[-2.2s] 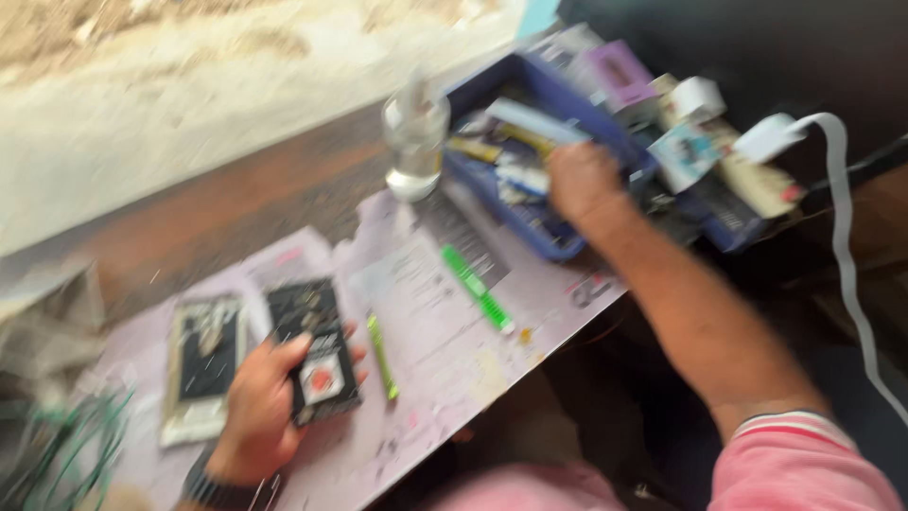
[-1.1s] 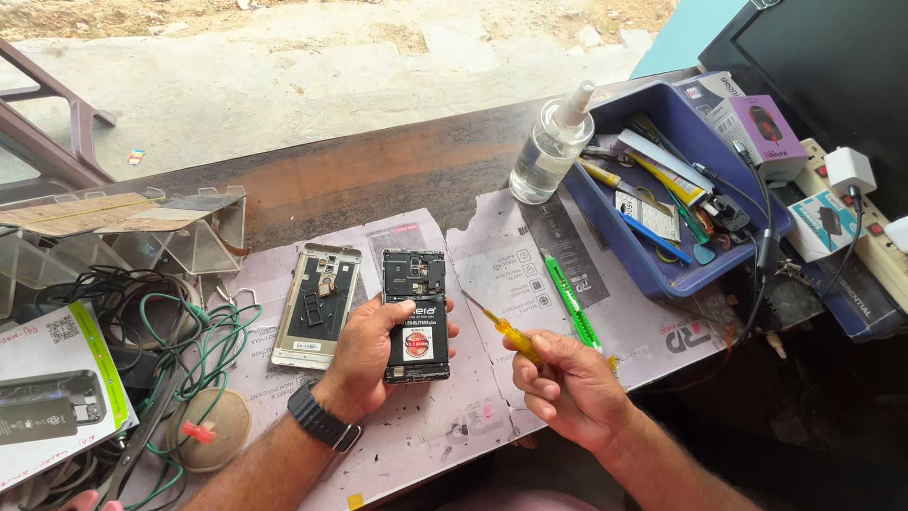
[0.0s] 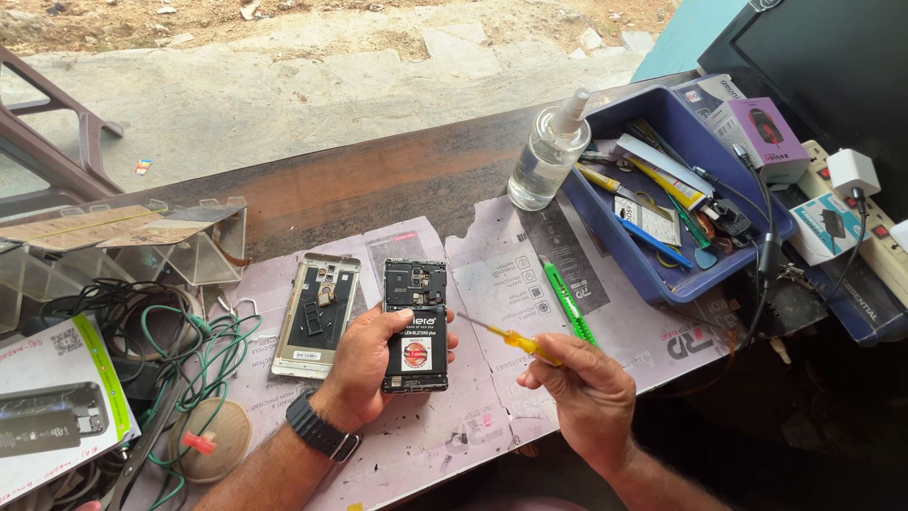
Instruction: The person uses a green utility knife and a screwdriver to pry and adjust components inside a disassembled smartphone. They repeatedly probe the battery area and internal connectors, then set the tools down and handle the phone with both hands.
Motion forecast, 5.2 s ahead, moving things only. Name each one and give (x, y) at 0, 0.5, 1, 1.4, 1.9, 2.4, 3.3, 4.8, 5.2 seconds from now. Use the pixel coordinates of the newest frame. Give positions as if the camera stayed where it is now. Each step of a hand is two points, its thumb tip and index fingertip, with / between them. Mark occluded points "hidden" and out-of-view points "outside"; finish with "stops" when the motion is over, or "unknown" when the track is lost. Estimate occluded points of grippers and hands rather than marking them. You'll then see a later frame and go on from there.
black opened smartphone body: (416, 325) (416, 324) (365, 301) (379, 323) (379, 325) (387, 322) (413, 319) stops
black Riviera phone battery: (416, 345) (417, 344) (376, 323) (384, 347) (383, 349) (391, 344) (414, 344) stops
yellow screwdriver: (516, 341) (515, 334) (456, 278) (493, 275) (501, 318) (491, 333) stops
green screwdriver: hidden hidden hidden hidden hidden (664, 218) (499, 375) (517, 385) (476, 399)
slim yellow-green tool: hidden hidden (427, 344) (486, 334) (560, 320) stops
left hand: (403, 308)/(440, 308) (403, 309)/(433, 304) (348, 299)/(378, 271) (363, 312)/(392, 289) (365, 314)/(394, 292) (372, 309)/(404, 298) (424, 325)/(432, 304) (371, 308)/(428, 299) (378, 304)/(431, 298)
right hand: (540, 374)/(544, 345) (540, 365)/(544, 337) (430, 340)/(447, 298) (497, 324)/(486, 294) (513, 376)/(515, 333) (689, 225)/(685, 228) (529, 393)/(502, 383) (532, 402)/(539, 376) (488, 420)/(498, 396)

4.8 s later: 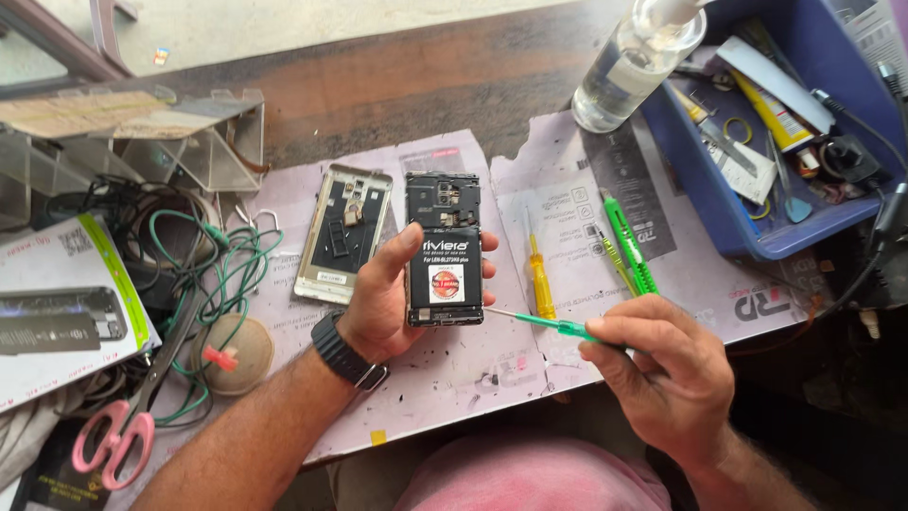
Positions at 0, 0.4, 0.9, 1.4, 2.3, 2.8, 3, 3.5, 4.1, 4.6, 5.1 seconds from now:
black opened smartphone body: (444, 248) (450, 249) (463, 255) (456, 250) (448, 252) (447, 252) (447, 252) (446, 247) (433, 256) (405, 250) (391, 251)
black Riviera phone battery: (445, 271) (450, 274) (460, 284) (454, 276) (452, 277) (451, 277) (450, 277) (450, 273) (437, 282) (408, 280) (397, 281)
green screwdriver: (567, 328) (521, 339) (516, 336) (502, 342) (573, 349) (553, 335) (551, 333) (569, 262) (558, 262) (552, 250) (552, 250)
blue plastic pry stick: hidden hidden hidden hidden hidden hidden hidden hidden hidden (739, 131) (752, 183)
left hand: (411, 227)/(473, 223) (419, 223)/(477, 223) (443, 234)/(493, 239) (433, 225)/(484, 230) (448, 246)/(477, 228) (449, 249)/(477, 227) (449, 248)/(477, 227) (445, 243)/(472, 220) (433, 253)/(455, 230) (405, 243)/(420, 215) (392, 252)/(407, 219)
right hand: (582, 347)/(596, 321) (532, 362)/(548, 339) (525, 362)/(536, 334) (518, 370)/(514, 349) (563, 349)/(582, 335) (541, 336)/(557, 321) (539, 335)/(554, 320) (550, 307)/(565, 276) (553, 306)/(569, 271) (730, 189)/(729, 170) (777, 170)/(767, 153)

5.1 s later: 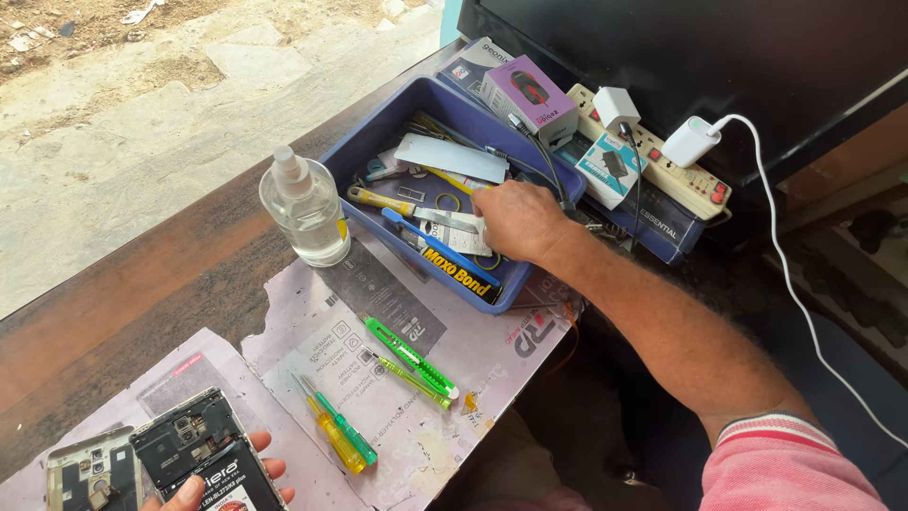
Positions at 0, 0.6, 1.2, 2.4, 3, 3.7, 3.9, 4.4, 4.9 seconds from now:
black opened smartphone body: (209, 464) (212, 477) (208, 476) (203, 476) stops
metal tweezers: hidden hidden (355, 453) (321, 502) (338, 470) (346, 430) (348, 429) (348, 451) (354, 453)
left hand: (202, 471)/(220, 412) (198, 467)/(230, 423) (188, 471)/(233, 426) (186, 470)/(219, 425) (179, 474)/(219, 430) (167, 477)/(231, 429) (177, 495)/(228, 428) stops
right hand: (496, 226)/(485, 214) (488, 193)/(488, 176) (324, 485)/(315, 465) (286, 507)/(282, 501) (302, 484)/(309, 475) (322, 445)/(328, 439) (326, 443)/(331, 435) (311, 467)/(318, 463) (320, 471)/(321, 466)

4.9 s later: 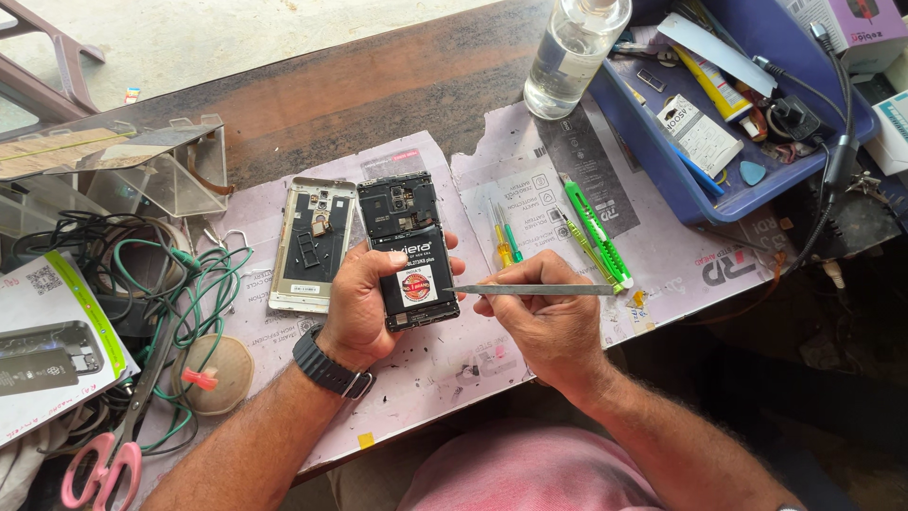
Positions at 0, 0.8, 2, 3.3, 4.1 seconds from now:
metal tweezers: (531, 290) (516, 298) (511, 275) (511, 275) (559, 266)
left hand: (399, 255)/(431, 221) (394, 245)/(432, 223) (352, 212)/(440, 231) (358, 215)/(442, 235) (389, 231)/(447, 238)
right hand: (495, 292)/(499, 288) (483, 296)/(492, 289) (496, 278)/(497, 278) (501, 277)/(490, 278) (543, 295)/(529, 254)

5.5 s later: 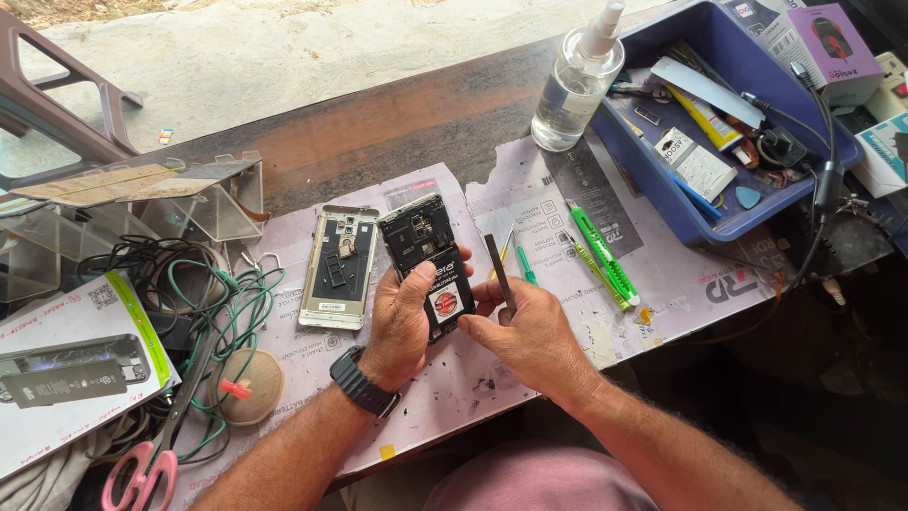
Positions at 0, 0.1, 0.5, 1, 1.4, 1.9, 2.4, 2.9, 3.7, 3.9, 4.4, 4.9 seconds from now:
black opened smartphone body: (427, 268) (427, 267) (431, 267) (434, 271) (431, 272) (435, 269) (442, 273) (439, 273) (437, 272) (435, 276) (432, 276) (438, 329)
black Riviera phone battery: (441, 292) (442, 291) (445, 295) (448, 296) (459, 295) (484, 277) (483, 263) (468, 275) (446, 294) (444, 297) (439, 301) (443, 355)
metal tweezers: (501, 275) (503, 274) (518, 267) (523, 268) (533, 266) (568, 256) (555, 262) (520, 246) (532, 255) (522, 262) (546, 270) hidden
left hand: (427, 264)/(452, 249) (426, 264)/(450, 249) (397, 258)/(455, 247) (380, 252)/(456, 247) (373, 250)/(441, 239) (376, 248)/(436, 233) (394, 246)/(459, 247) (388, 237)/(462, 241) (423, 256)/(465, 251) (444, 278)/(462, 258) (443, 278)/(453, 252) (445, 330)/(450, 305)
right hand: (463, 323)/(470, 304) (464, 322)/(472, 305) (467, 313)/(477, 311) (478, 310)/(476, 301) (493, 303)/(490, 297) (521, 296)/(518, 284) (508, 284)/(510, 268) (534, 258)/(548, 245) (477, 304)/(479, 294) (470, 307)/(482, 297) (559, 288)/(565, 285) (526, 313)/(543, 289)

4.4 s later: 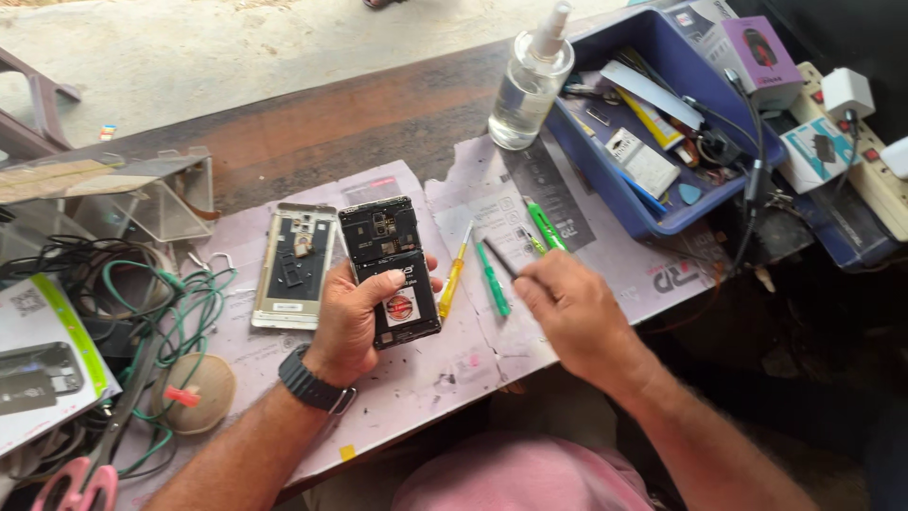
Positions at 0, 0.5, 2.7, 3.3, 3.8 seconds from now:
black opened smartphone body: (390, 271) (396, 325) (359, 356) (391, 369) (382, 367)
black Riviera phone battery: (397, 297) (401, 351) (384, 392) (400, 401) (393, 398)
metal tweezers: (508, 267) hidden (541, 298) stops
left hand: (401, 274)/(412, 248) (403, 326)/(409, 301) (360, 351)/(346, 320) (408, 351)/(393, 321) (394, 351)/(377, 327)
right hand: (516, 283)/(523, 281) (485, 308)/(502, 285) outside (660, 343)/(661, 311) (407, 347)/(408, 341)

